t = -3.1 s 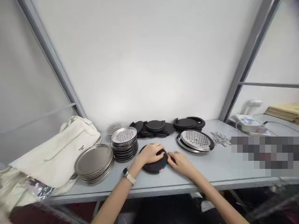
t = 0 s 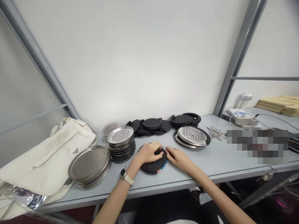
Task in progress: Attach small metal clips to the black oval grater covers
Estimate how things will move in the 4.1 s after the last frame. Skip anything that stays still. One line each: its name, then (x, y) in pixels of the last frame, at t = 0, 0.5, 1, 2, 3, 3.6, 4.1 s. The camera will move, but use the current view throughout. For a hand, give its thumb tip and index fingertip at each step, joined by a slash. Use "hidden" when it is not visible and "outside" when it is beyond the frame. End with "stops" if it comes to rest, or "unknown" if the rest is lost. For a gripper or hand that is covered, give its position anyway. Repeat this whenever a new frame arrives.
right hand: (166, 153)/(167, 155) (167, 153)/(167, 156) (166, 152)/(167, 156) (166, 153)/(168, 158) (167, 155)/(170, 161) stops

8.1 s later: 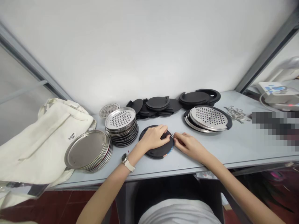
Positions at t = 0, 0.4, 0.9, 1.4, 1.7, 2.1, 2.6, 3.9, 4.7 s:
left hand: (169, 136)/(166, 134) (169, 134)/(166, 133) (167, 134)/(166, 133) (169, 136)/(169, 135) (169, 136)/(175, 132) (170, 136)/(174, 134) (171, 137)/(175, 132) (170, 137)/(176, 134) (171, 137)/(175, 132)
right hand: (175, 140)/(176, 144) (174, 138)/(176, 142) (175, 136)/(176, 141) (176, 136)/(176, 141) (176, 137)/(174, 140) (176, 137)/(173, 138) (176, 137)/(174, 140) (176, 138)/(174, 140) (176, 138)/(177, 142)

